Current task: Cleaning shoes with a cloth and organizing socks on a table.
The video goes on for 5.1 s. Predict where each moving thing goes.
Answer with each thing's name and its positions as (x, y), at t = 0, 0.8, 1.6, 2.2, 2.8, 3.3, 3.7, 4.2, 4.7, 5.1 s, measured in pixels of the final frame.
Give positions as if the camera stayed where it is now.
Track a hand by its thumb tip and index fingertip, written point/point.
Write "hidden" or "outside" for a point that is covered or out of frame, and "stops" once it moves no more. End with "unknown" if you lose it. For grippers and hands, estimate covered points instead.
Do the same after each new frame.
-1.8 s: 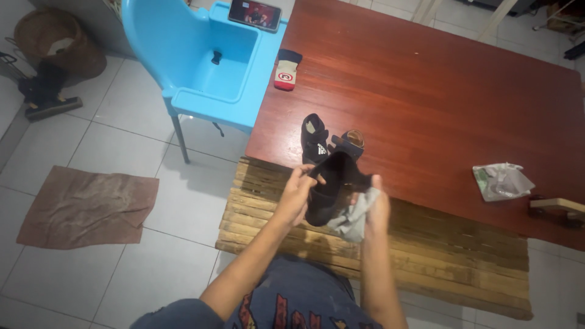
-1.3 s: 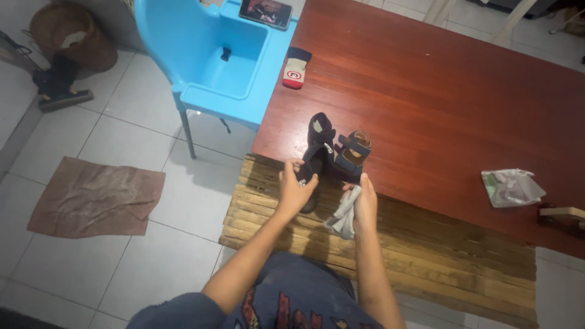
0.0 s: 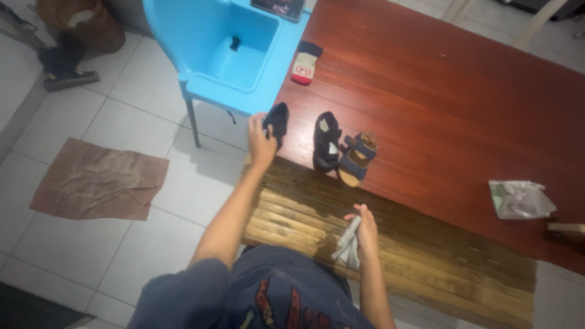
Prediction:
black child's shoe with white logo: (326, 142) (326, 142) (326, 142) (326, 142) (331, 133) (332, 135) (323, 141) (380, 208) (408, 229) (427, 240)
light grey cloth: (347, 245) (347, 248) (345, 248) (344, 248) (346, 254) (347, 254) (357, 242) (395, 234) (418, 251) (432, 258)
left hand: (272, 128)/(266, 114) (286, 138)/(290, 114) (310, 149)/(302, 127) (306, 155)/(306, 140) (340, 156)/(320, 125) (338, 149)/(320, 126) (322, 148)/(313, 132) (362, 191)/(369, 173) (377, 192)/(386, 185) (388, 205)/(385, 188)
right hand: (365, 207)/(354, 205) (364, 211)/(353, 209) (358, 214)/(350, 213) (357, 215)/(347, 214) (360, 219)/(350, 218) (361, 218)/(351, 218) (371, 207)/(359, 205) (401, 196)/(396, 181) (417, 212)/(414, 217) (433, 223)/(434, 229)

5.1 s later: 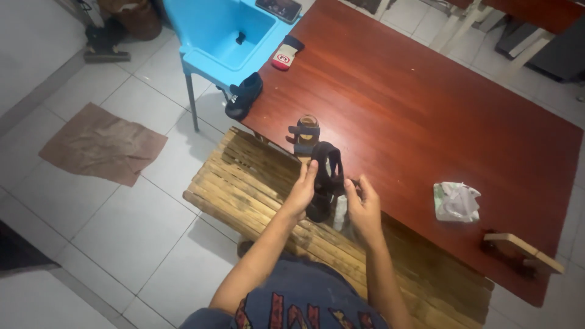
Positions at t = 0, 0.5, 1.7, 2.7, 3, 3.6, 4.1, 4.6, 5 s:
black child's shoe with white logo: (324, 180) (338, 179) (335, 186) (345, 159) (346, 155) (348, 154) (362, 160) stops
light grey cloth: (341, 215) (357, 225) (346, 238) (407, 246) (426, 273) (424, 272) (397, 257) (380, 248) (379, 242)
beige, navy and red sock: hidden hidden (347, 188) (426, 203) (450, 234) (451, 235) (395, 218) (379, 200) (381, 202)
left hand: (312, 161)/(320, 155) (325, 163)/(326, 156) (328, 183)/(332, 164) (347, 148)/(344, 146) (346, 143)/(346, 144) (348, 142)/(340, 134) (386, 208)/(393, 199) (381, 212)/(370, 188) (379, 208)/(378, 192)
right hand: (346, 182)/(348, 189) (364, 192)/(367, 198) (337, 216)/(343, 205) (441, 212)/(435, 210) (465, 246)/(459, 242) (465, 246)/(459, 242) (408, 221)/(405, 221) (384, 216)/(388, 207) (384, 211)/(389, 202)

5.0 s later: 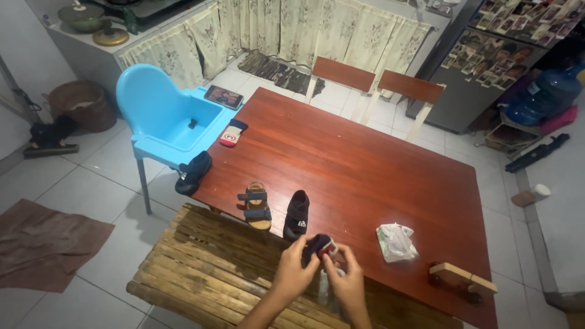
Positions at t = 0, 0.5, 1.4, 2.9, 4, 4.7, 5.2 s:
light grey cloth: (325, 288) (333, 294) (330, 302) (332, 301) (341, 299) stops
left hand: (317, 253)/(315, 239) (298, 240)/(301, 233) (322, 254)/(323, 249) (290, 234)/(290, 235) (311, 259)/(312, 249) (300, 244)/(295, 245) (301, 243)/(302, 246)
right hand: (325, 256)/(327, 247) (336, 254)/(330, 250) (324, 263)/(321, 256) (327, 261)/(321, 256) (341, 262)/(341, 246) (340, 259)/(342, 258) (332, 261)/(332, 261)

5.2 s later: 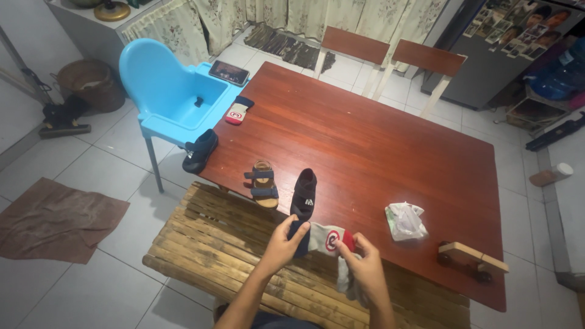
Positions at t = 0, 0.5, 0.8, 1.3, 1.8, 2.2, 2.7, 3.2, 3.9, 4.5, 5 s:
light grey cloth: (347, 279) (346, 280) (345, 280) (344, 280) (344, 281) (344, 280) (348, 282) (345, 284) (344, 283) (326, 279) (329, 264)
beige, navy and red sock: (323, 239) (318, 241) (314, 240) (311, 239) (311, 239) (311, 238) (311, 239) (313, 242) (328, 235) (306, 209) (288, 201)
left hand: (307, 225)/(307, 227) (283, 211)/(298, 223) (281, 212)/(291, 223) (273, 209)/(283, 223) (274, 209)/(285, 223) (272, 209)/(281, 223) (270, 207)/(278, 220) (279, 213)/(289, 220) (301, 228)/(332, 244) (291, 186)/(299, 185) (284, 176)/(292, 180)
right hand: (338, 243)/(338, 242) (341, 240)/(333, 238) (340, 239)/(332, 237) (340, 240)/(330, 238) (340, 240)/(331, 238) (340, 240)/(332, 239) (342, 243)/(334, 241) (337, 243)/(327, 242) (338, 240)/(330, 238) (321, 235)/(314, 228) (335, 220)/(323, 223)

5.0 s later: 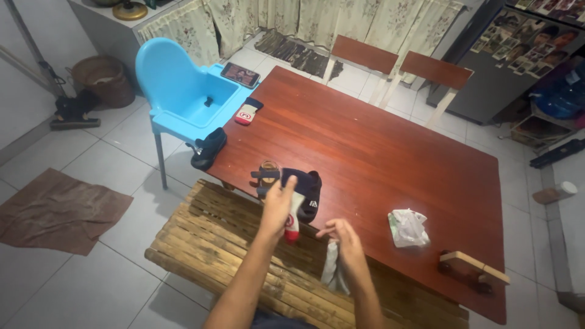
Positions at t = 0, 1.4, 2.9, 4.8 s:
light grey cloth: (333, 267) (287, 230) hidden outside
beige, navy and red sock: (294, 203) (268, 202) (270, 130) (276, 125)
left hand: (292, 178)/(300, 182) (264, 204)/(261, 186) (268, 120)/(267, 119) (289, 155)/(288, 158)
right hand: (340, 223)/(328, 226) (286, 191)/(281, 191) unknown

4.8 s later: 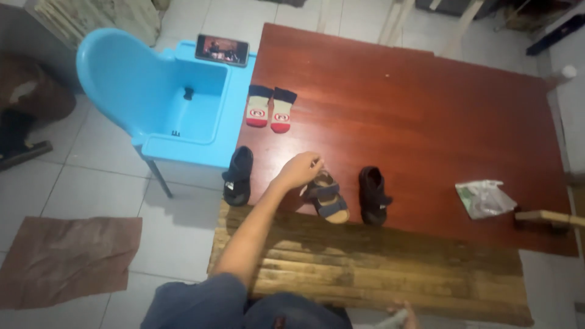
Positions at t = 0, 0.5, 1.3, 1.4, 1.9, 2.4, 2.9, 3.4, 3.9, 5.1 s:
navy sandal with tan sole: (327, 196) (340, 211) (390, 227) (394, 229) (433, 268) (447, 276) (449, 276) (429, 255) (445, 279) (469, 314)
light grey cloth: (388, 321) (361, 310) (427, 246) (412, 257) (454, 285) (482, 288) (450, 272) (447, 260) (461, 254) (510, 267)
left hand: (324, 161)/(320, 162) (335, 196)/(335, 189) (342, 223)/(367, 205) (350, 234)/(376, 214) (368, 272)/(387, 226) (398, 269)/(409, 244) (401, 265)/(406, 239) (418, 255)/(409, 245) (438, 277)/(429, 262) (436, 297)/(441, 286)
right hand: (407, 297)/(394, 298) (376, 304)/(365, 298) (426, 241)/(422, 224) (412, 253)/(414, 240) (451, 286)/(452, 271) (471, 290)/(474, 275) (450, 272)/(441, 257) (445, 266)/(437, 249) (450, 263)/(455, 248) (504, 264)/(516, 251)

